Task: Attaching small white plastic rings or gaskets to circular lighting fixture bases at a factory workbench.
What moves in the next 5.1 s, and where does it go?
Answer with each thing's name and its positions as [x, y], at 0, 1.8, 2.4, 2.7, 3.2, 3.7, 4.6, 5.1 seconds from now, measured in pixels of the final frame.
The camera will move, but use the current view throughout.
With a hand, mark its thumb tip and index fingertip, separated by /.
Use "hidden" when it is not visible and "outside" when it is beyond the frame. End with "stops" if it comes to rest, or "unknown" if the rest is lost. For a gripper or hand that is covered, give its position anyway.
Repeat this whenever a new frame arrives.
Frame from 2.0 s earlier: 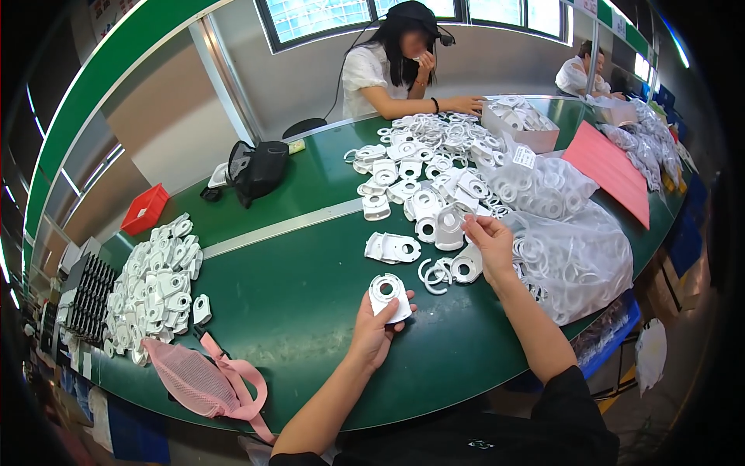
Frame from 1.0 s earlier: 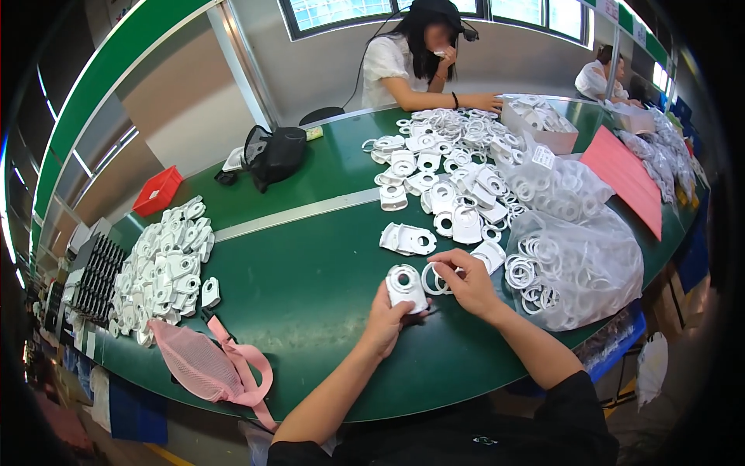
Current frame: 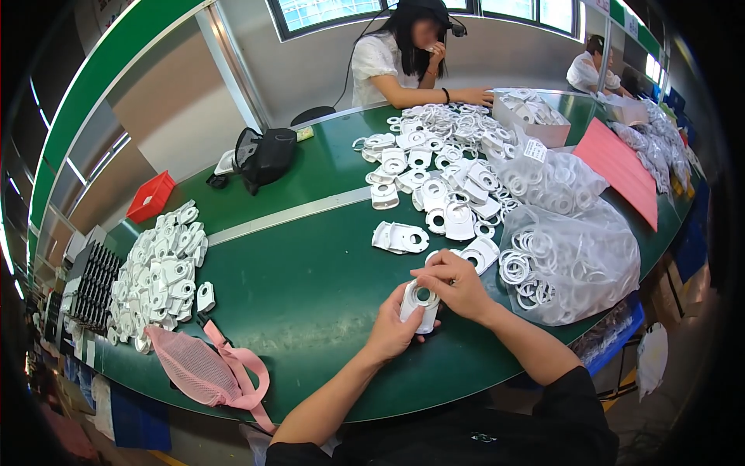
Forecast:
white plastic fixture base: [420, 305] [425, 305] [420, 290] [421, 291] [421, 295] [382, 275] [203, 268] [203, 268]
white plastic fixture base: [407, 239] [407, 239] [407, 239] [407, 239] [407, 239] [407, 239] [411, 233] [402, 284]
white C-shaped ring: [421, 292] [419, 304] [418, 279] [422, 279] [426, 282] [381, 263] hidden hidden
left hand: [425, 306]/[423, 284] [407, 293]/[404, 302] [424, 307]/[415, 281] [427, 312]/[415, 274] [429, 316]/[418, 279] [376, 276]/[377, 275] [414, 249]/[412, 219] [390, 268]/[408, 267]
right hand: [424, 283]/[417, 276] [423, 289]/[425, 287] [424, 272]/[434, 273] [421, 288]/[435, 274] [428, 277]/[438, 273] [442, 269]/[442, 245] [460, 261]/[456, 247] [462, 237]/[462, 231]

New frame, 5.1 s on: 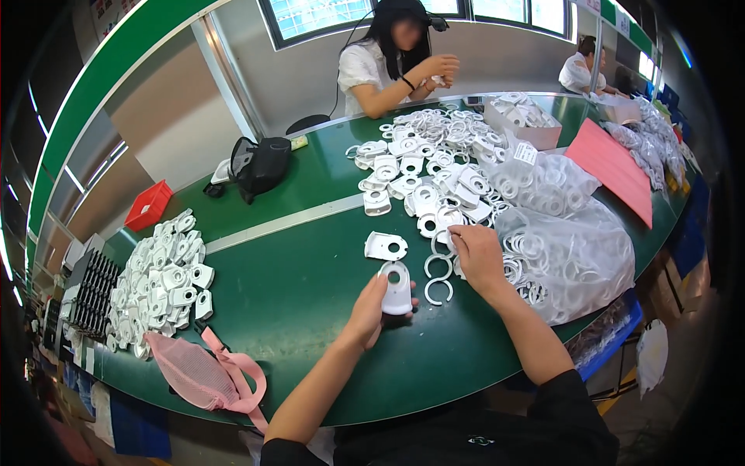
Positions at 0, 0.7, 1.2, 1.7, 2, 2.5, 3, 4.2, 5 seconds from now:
white plastic fixture base: [395, 289] [401, 304] [378, 300] [403, 306] [409, 311] stops
translucent round gasket: [454, 239] [401, 292] [375, 288] [401, 293] [410, 300] [411, 301] [411, 303] [412, 305] [402, 311]
white C-shaped ring: [439, 267] [439, 267] [428, 274] [408, 294] [410, 300] [411, 300] [410, 302] [411, 304] [402, 310]
left hand: [382, 273]/[401, 272] [381, 288]/[411, 289] [374, 290]/[381, 280] [407, 317]/[406, 288] [412, 324]/[412, 291] [410, 316]/[413, 290] [412, 314]/[410, 292] [398, 301]/[399, 305] [393, 298]/[394, 309]
right hand: [453, 241]/[453, 236] [418, 295]/[421, 291] [425, 286]/[431, 278] [418, 278]/[412, 276] [410, 291]/[407, 284] [411, 289]/[408, 283] [412, 287]/[405, 285] [415, 284]/[411, 288] [411, 298]/[407, 295]

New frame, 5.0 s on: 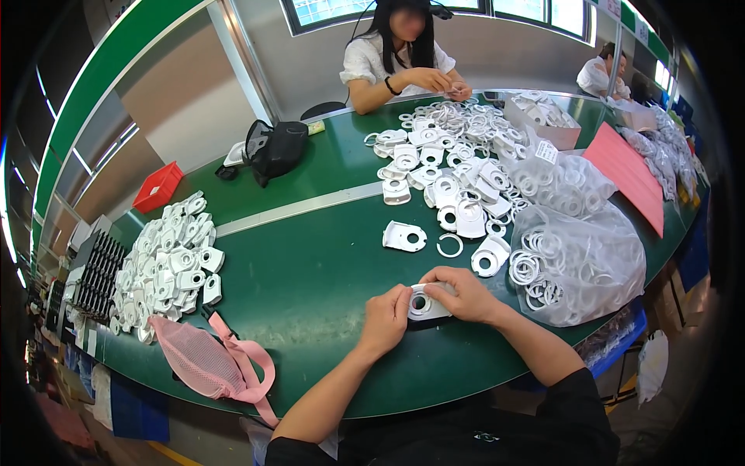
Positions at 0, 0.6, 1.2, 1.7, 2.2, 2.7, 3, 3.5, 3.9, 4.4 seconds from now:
white plastic fixture base: [428, 303] [423, 284] [419, 289] [226, 225] hidden hidden hidden hidden hidden hidden
white plastic fixture base: [404, 236] [404, 236] [404, 236] [404, 236] [404, 236] [414, 244] [419, 277] [416, 303] stops
white C-shaped ring: [419, 302] [423, 273] [421, 276] hidden hidden hidden hidden hidden hidden hidden
translucent round gasket: hidden hidden hidden hidden hidden hidden hidden [488, 228] [481, 220] [410, 290]
left hand: [410, 290]/[410, 301] [425, 297]/[418, 277] [418, 298]/[414, 271] [229, 233]/[227, 226] [269, 220]/[257, 211] [423, 260]/[414, 233] [425, 285]/[412, 251] [383, 281]/[423, 282] [386, 280]/[424, 282] [401, 288]/[417, 283]
right hand: [429, 290]/[425, 287] [434, 269]/[432, 275] [437, 274]/[432, 277] [453, 262]/[451, 256] [456, 264]/[456, 250] [501, 239]/[503, 233] [534, 236]/[537, 231] [482, 239]/[493, 239] [475, 239]/[481, 227] [432, 304]/[421, 302]

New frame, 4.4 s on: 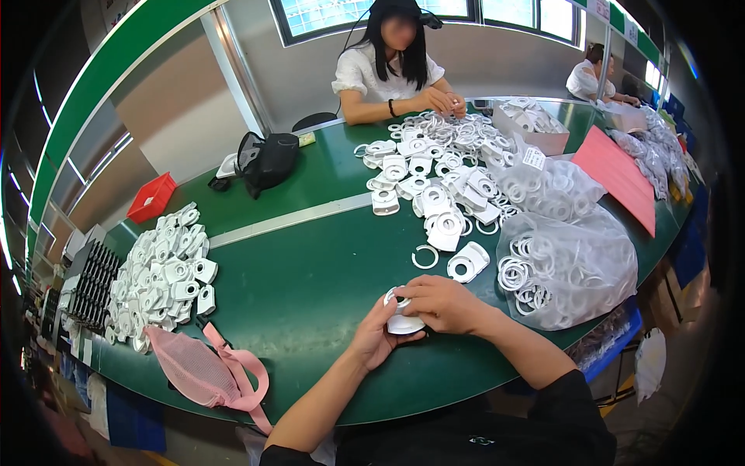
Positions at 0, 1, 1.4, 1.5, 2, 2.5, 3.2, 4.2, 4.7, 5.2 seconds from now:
white plastic fixture base: [403, 312] [403, 302] [403, 303] [402, 302] [401, 304] [402, 307] [410, 325] [420, 322] [415, 305] [361, 286]
translucent round gasket: [399, 298] [401, 291] [401, 292] [401, 292] [402, 293] [402, 295] [410, 317] [413, 320] hidden hidden
white C-shaped ring: [425, 256] [401, 292] [401, 292] [400, 292] [400, 292] [402, 295] [414, 315] [414, 319] hidden hidden
left hand: [390, 297]/[407, 291] [410, 316]/[405, 287] [410, 312]/[407, 289] [409, 309]/[407, 289] [400, 303]/[405, 287] [400, 304]/[407, 289] [404, 312]/[403, 312] [404, 310]/[399, 318] [421, 312]/[407, 295] [357, 278]/[360, 267]
right hand: [422, 312]/[410, 310] [424, 280]/[417, 281] [418, 286]/[417, 287] [417, 288]/[417, 290] [418, 290]/[419, 291] [420, 293]/[423, 295] [414, 305]/[412, 304] [413, 307]/[411, 307] [422, 282]/[426, 286] [425, 292]/[419, 280]

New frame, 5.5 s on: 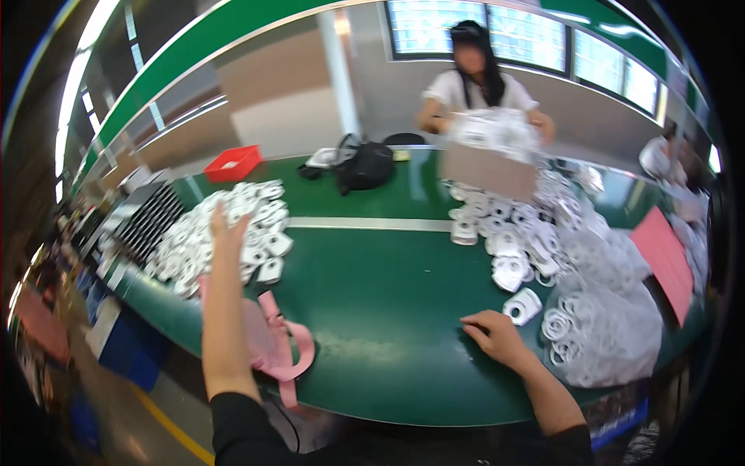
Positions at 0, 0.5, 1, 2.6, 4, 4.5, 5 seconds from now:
handful of white gaskets: hidden hidden hidden [592, 229] [475, 316] stops
left hand: [226, 201]/[227, 202] [432, 306]/[422, 277] [461, 329]/[464, 303] [455, 332]/[459, 317] [469, 343]/[472, 302] [464, 330]/[465, 295] [471, 320]/[468, 290]
right hand: [470, 330]/[467, 323] [552, 227]/[545, 218] [595, 242]/[599, 242] [586, 241]/[586, 226] [587, 220]/[583, 216] [591, 251]/[600, 247] [603, 220]/[608, 207]

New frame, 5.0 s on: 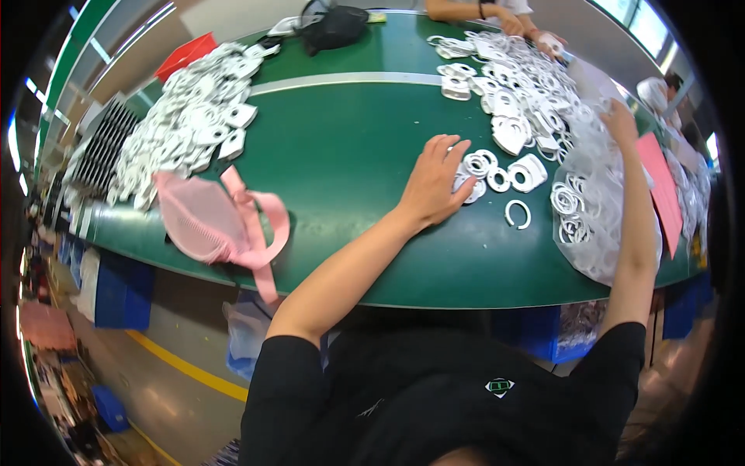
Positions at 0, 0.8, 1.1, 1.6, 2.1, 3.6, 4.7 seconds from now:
handful of white gaskets: [475, 174] [453, 192] [453, 192] [453, 192] [453, 192] [458, 177] [466, 169]
handful of white gaskets: [603, 108] [500, 163] stops
left hand: [472, 181]/[468, 144] [411, 99]/[416, 71] [435, 250]/[461, 222] [326, 425]/[345, 407] [322, 374]/[323, 358] [434, 187]/[425, 164] [453, 183]/[460, 164]
right hand: [605, 115]/[611, 104] [508, 177]/[505, 128] [511, 178]/[505, 140] [549, 206]/[528, 168] [433, 410]/[387, 410] outside [472, 162]/[466, 173]

